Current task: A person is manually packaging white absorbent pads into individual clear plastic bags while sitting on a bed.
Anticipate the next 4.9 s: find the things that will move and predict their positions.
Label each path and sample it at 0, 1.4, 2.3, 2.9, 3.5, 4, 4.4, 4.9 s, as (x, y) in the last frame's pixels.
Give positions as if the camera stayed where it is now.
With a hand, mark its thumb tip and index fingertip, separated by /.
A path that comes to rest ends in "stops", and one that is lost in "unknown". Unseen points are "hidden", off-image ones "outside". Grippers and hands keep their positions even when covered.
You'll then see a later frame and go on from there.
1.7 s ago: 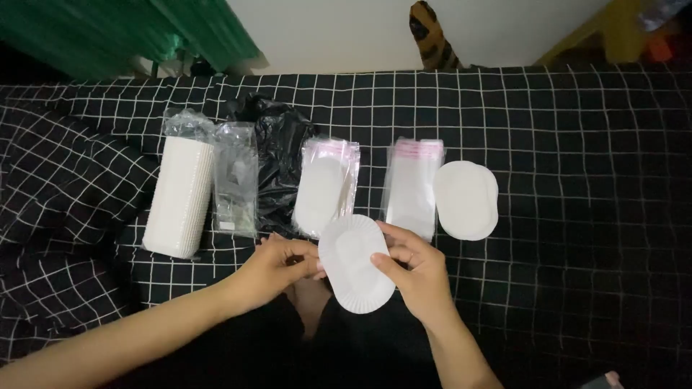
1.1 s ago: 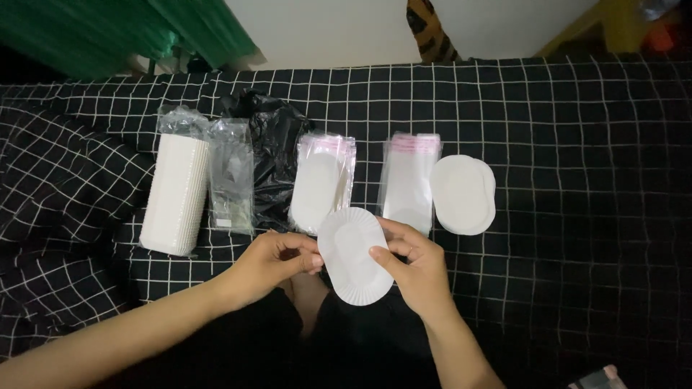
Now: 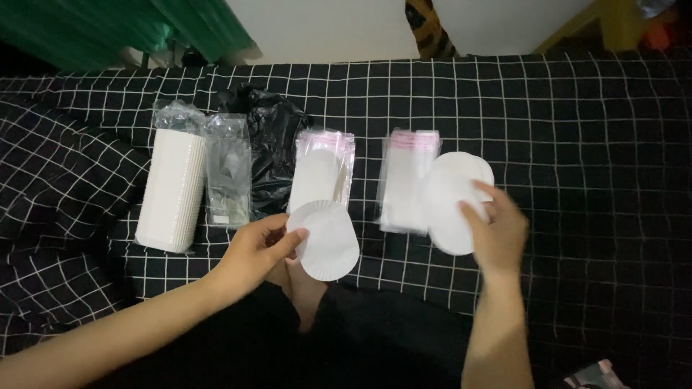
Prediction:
white oval pad: (454, 209) (466, 193) stops
white oval pad: (323, 240) (320, 243) (321, 244) (323, 267) (319, 238) (326, 266) (410, 227) (415, 228)
clear plastic bag: (408, 180) (408, 180) (409, 182) (359, 198) (303, 230) (296, 215) (298, 230) (326, 273)
left hand: (303, 232)/(304, 240) (300, 237)/(301, 246) (301, 237)/(302, 244) (313, 255)/(328, 245) (301, 236)/(306, 235) (315, 250)/(313, 244) (307, 249)/(313, 244) (320, 300)/(336, 291)
right hand: (460, 208)/(475, 184) (411, 210)/(402, 202) (417, 202)/(413, 196) (360, 239)/(351, 237) (344, 274)/(314, 263) (342, 254)/(342, 248) (420, 214)/(428, 207) (337, 259)/(338, 218)

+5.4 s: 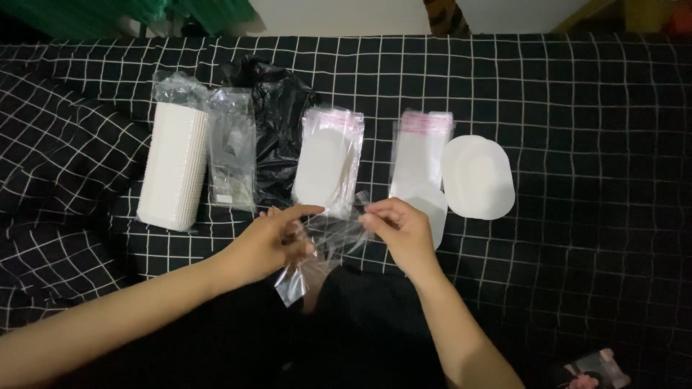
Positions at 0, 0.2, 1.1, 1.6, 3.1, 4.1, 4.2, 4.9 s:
clear plastic bag: (323, 249) (323, 246) (336, 216) (335, 209) (337, 216) (335, 209) stops
left hand: (312, 252)/(325, 214) (310, 250)/(322, 215) (309, 245)/(320, 209) (301, 225)/(299, 187) (310, 224)/(313, 213) (293, 204)/(292, 215) (290, 204)/(292, 214) (286, 202)/(286, 213)
right hand: (361, 219)/(364, 208) (369, 215)/(370, 207) (366, 220)/(352, 220) (383, 206)/(365, 204) (377, 217)/(356, 212) (432, 208)/(422, 182) (462, 207)/(459, 196) (442, 201)/(440, 216)

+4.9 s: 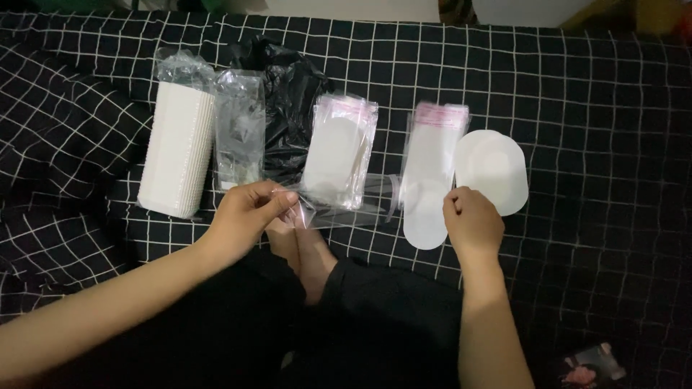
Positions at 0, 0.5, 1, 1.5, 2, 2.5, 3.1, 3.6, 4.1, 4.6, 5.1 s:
white oval pad: (426, 215) (420, 203) (413, 200) (411, 198) (413, 192) (385, 204) (384, 198) (387, 196) (418, 194) (430, 209) (400, 227)
clear plastic bag: (342, 201) (342, 205) (344, 206) (343, 205) (341, 204) (342, 206) (342, 204) (342, 204) (333, 195) (327, 198) (343, 224)
left hand: (297, 193)/(297, 204) (299, 197)/(299, 208) (301, 199)/(300, 210) (300, 198)/(300, 208) (296, 197)/(295, 206) (296, 198)/(297, 204) (297, 198)/(296, 205) (295, 197)/(297, 204) (288, 190)/(289, 201) (294, 194)/(300, 211) (303, 213)/(306, 223)
right hand: (451, 195)/(448, 210) (402, 225)/(433, 204) (407, 227)/(417, 177) (408, 225)/(433, 178) (419, 209)/(435, 178) (376, 234)/(407, 187) (390, 218)/(404, 193) (388, 211)/(403, 189) (415, 209)/(428, 183) (431, 226)/(439, 195) (399, 242)/(395, 216)

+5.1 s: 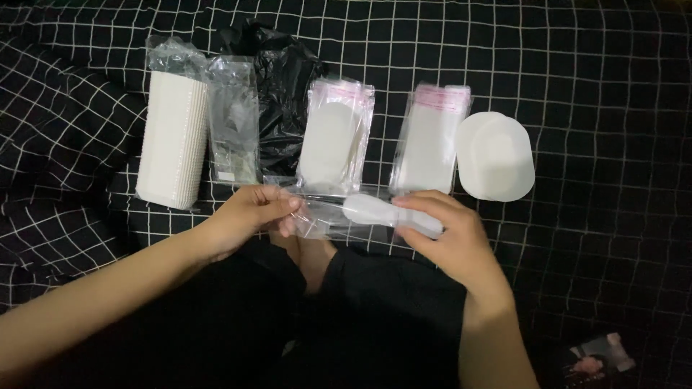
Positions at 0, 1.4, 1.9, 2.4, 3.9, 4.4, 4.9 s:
white oval pad: (391, 215) (357, 222) (353, 223) (342, 207) (323, 211) (324, 211) (334, 224)
left hand: (300, 202)/(303, 212) (302, 208)/(308, 213) (304, 207)/(310, 212) (300, 201)/(307, 200) (310, 205)/(312, 180) (317, 206)/(317, 172) (339, 250)/(355, 196)
right hand: (398, 231)/(393, 204) (360, 237)/(362, 211) (356, 245)/(361, 212) (387, 220)/(387, 211) (360, 222)/(360, 218) (359, 224)/(360, 221) (358, 228)/(361, 224)

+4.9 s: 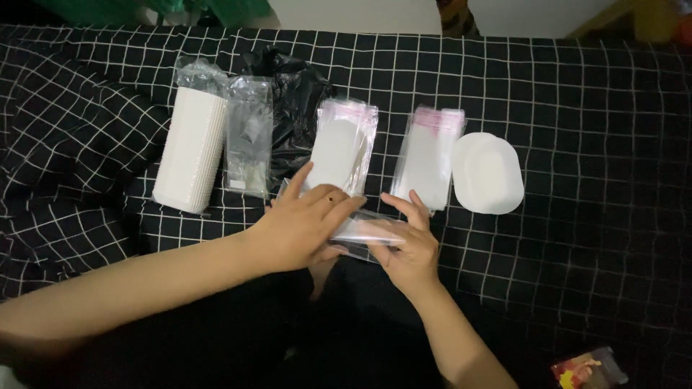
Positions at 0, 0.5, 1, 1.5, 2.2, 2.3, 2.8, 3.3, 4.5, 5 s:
white oval pad: (338, 227) (314, 219) (340, 211) (351, 196) (336, 237) (338, 240) (346, 246) (351, 256) (339, 245) (319, 169)
clear plastic bag: (342, 226) (332, 227) (347, 213) (349, 197) (338, 240) (340, 245) (348, 256) (353, 269) (337, 245) (319, 159)
left hand: (342, 252)/(358, 201) (352, 255)/(378, 215) (334, 235)/(358, 183) (331, 182)/(303, 131) (334, 232)/(341, 194) (335, 234)/(343, 197) (340, 234)/(350, 192) (343, 238)/(355, 200) (326, 234)/(325, 235) (296, 190)/(300, 179)
right hand: (361, 230)/(363, 227) (354, 238)/(362, 236) (396, 215)/(411, 189) (386, 214)/(390, 203) (353, 251)/(358, 211) (344, 250)/(344, 223) (353, 247)/(350, 234) (368, 233)/(361, 233) (368, 228)/(367, 222) (432, 198)/(440, 178)

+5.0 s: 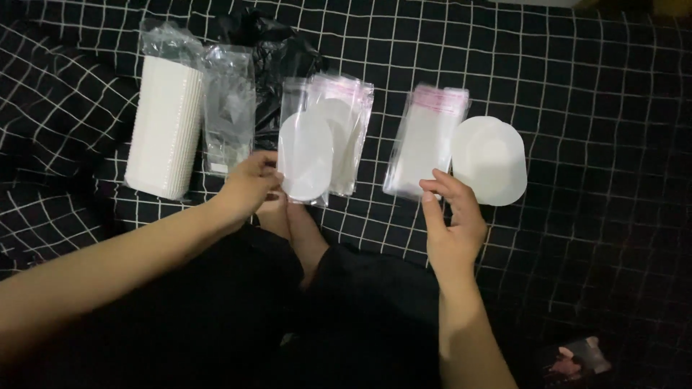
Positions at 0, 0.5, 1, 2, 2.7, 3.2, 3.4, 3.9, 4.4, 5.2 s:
white oval pad: (306, 156) (325, 145) (324, 139) stops
clear plastic bag: (306, 144) (328, 136) stops
left hand: (281, 178)/(286, 165) (296, 159)/(295, 153) (304, 147)/(290, 124) (288, 169)/(287, 145) (290, 171)/(289, 148) (292, 175)/(292, 151) (291, 175)/(291, 151) stops
right hand: (428, 192)/(437, 171) (448, 181)/(469, 157) (409, 190)/(414, 172) (405, 182)/(405, 174) (422, 166)/(426, 165) (434, 157)/(424, 154) (432, 161)/(430, 157) (422, 164)/(421, 180) (397, 186)/(405, 168) (396, 195)/(396, 175)

